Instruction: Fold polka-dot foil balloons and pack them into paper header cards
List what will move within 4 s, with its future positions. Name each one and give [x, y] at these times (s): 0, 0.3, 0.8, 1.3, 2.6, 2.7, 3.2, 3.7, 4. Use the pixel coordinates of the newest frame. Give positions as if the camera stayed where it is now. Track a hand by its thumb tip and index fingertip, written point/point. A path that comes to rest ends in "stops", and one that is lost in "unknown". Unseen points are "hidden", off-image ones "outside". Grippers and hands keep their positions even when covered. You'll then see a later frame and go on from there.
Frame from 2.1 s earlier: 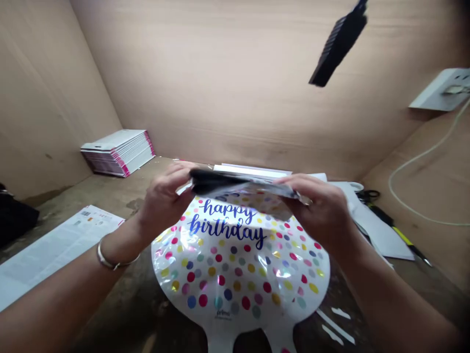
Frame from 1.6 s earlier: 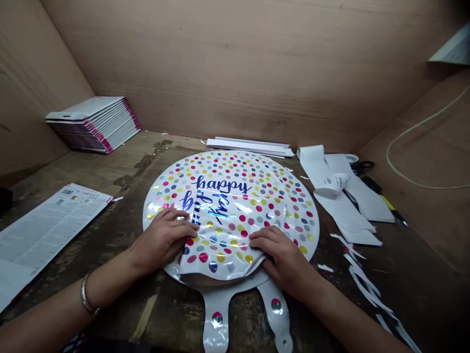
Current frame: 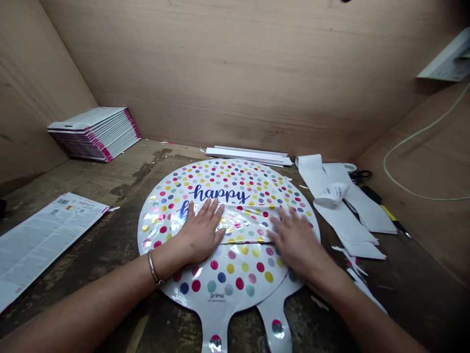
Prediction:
polka-dot foil balloon: [242, 225] [237, 224] [236, 242] [226, 267] [228, 225] [229, 226] [238, 225] [238, 222] [245, 227]
left hand: [223, 228]/[224, 208] [223, 229]/[225, 208] [215, 243]/[226, 237] [202, 260]/[216, 258] [213, 232]/[215, 229] [215, 237]/[227, 232] [231, 247]/[235, 233] [239, 253]/[237, 233] [232, 233]/[236, 235]
right hand: [266, 232]/[266, 219] [237, 214]/[235, 199] [240, 222]/[239, 228] [250, 287]/[232, 249] [246, 231]/[242, 229] [245, 231]/[235, 223] [244, 252]/[252, 215] [255, 242]/[239, 227] [266, 232]/[258, 217]

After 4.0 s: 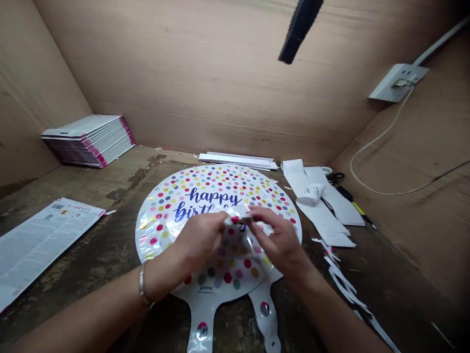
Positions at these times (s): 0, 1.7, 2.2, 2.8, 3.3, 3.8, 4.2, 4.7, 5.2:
polka-dot foil balloon: [236, 222] hidden [281, 241] [253, 246] [234, 240] [272, 256] [261, 249] [247, 250] hidden
white paper header card: [43, 243] outside [203, 245] [209, 243] [210, 250] [217, 245] [214, 244] [215, 250] [212, 249]
left hand: [226, 228]/[229, 230] [4, 263]/[19, 262] [214, 262]/[213, 240] [221, 281]/[230, 227] [210, 287]/[226, 220] [215, 283]/[227, 220] [219, 285]/[228, 220] [222, 287]/[236, 224] [218, 287]/[231, 224]

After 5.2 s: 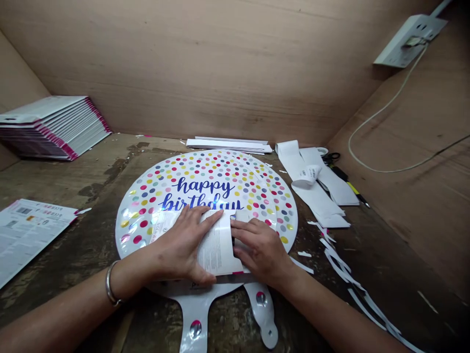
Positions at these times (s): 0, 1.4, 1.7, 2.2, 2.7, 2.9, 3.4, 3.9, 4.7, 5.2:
white paper header card: [202, 243] [205, 242] [204, 232] [210, 233] stops
left hand: [210, 282]/[222, 214] [196, 280]/[217, 238] [203, 267]/[216, 235] [193, 264]/[202, 242] [197, 262]/[204, 242] [198, 263]/[204, 242] [197, 264]/[204, 243] [195, 263]/[203, 242] [194, 260]/[204, 240] [202, 287]/[206, 245]
right hand: [237, 249]/[227, 241] [243, 243]/[236, 246] [227, 268]/[222, 241] [227, 252]/[222, 252] [209, 256]/[201, 258] [211, 256]/[206, 260] [212, 253]/[202, 254] [207, 251]/[203, 254] unknown

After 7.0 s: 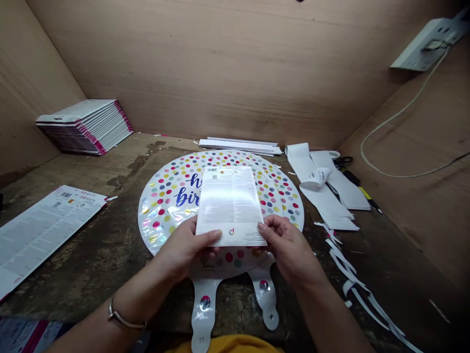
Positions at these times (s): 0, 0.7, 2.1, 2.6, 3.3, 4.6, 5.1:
white paper header card: [230, 206] [224, 209] [78, 106] stops
polka-dot foil balloon: [214, 201] [214, 201] [214, 201] [214, 201] [222, 203] [235, 174] [259, 120]
left hand: [222, 230]/[213, 213] [232, 237]/[228, 230] [80, 119]/[73, 113] [167, 216]/[180, 196] [198, 270]/[210, 261] [201, 238]/[201, 220] [229, 183]/[226, 170]
right hand: [262, 221]/[267, 229] [266, 238]/[274, 216] unknown

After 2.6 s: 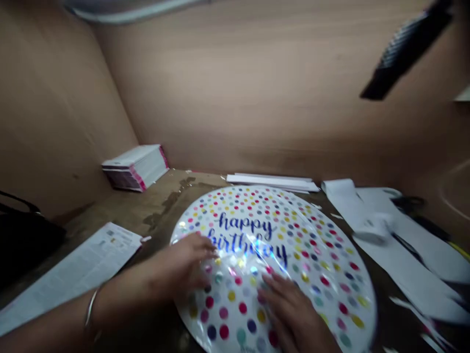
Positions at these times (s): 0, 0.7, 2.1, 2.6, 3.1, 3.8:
polka-dot foil balloon: [246, 250] [256, 254] [269, 217] [293, 161] [283, 199] [265, 263]
left hand: [199, 271]/[212, 246] outside/[250, 352] [234, 304]/[233, 277] [262, 228]/[257, 211] [238, 199]/[219, 169] [199, 270]/[211, 262]
right hand: [279, 318]/[264, 293] [326, 343]/[304, 309] [302, 204]/[301, 210] [332, 136]/[327, 143] unknown

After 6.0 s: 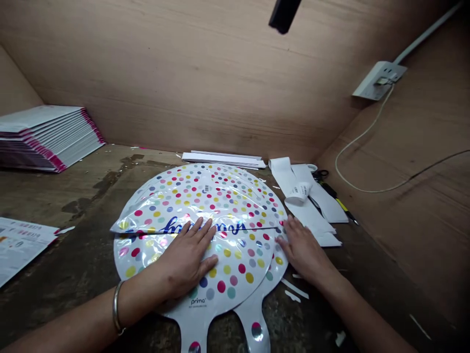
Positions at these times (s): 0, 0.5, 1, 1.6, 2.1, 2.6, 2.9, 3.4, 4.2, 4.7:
polka-dot foil balloon: [200, 206] [207, 208] [207, 206] [203, 268] [200, 269] [199, 227] [201, 212] [196, 218] [197, 228] [189, 228]
left hand: [218, 258]/[219, 228] [139, 238]/[125, 216] [208, 234]/[211, 221] [177, 273]/[188, 252] [159, 267]/[175, 250] [155, 233]/[158, 229] [155, 236]/[163, 234] [158, 240]/[166, 230] [185, 228]/[179, 205] [151, 255]/[152, 223]
right hand: [272, 237]/[274, 219] [247, 239]/[241, 223] [258, 228]/[245, 221] [260, 285]/[238, 242] [243, 259]/[230, 240] [239, 214]/[243, 224] [235, 212]/[240, 223] [230, 216]/[238, 224] [207, 234]/[204, 216] [204, 237]/[202, 217]

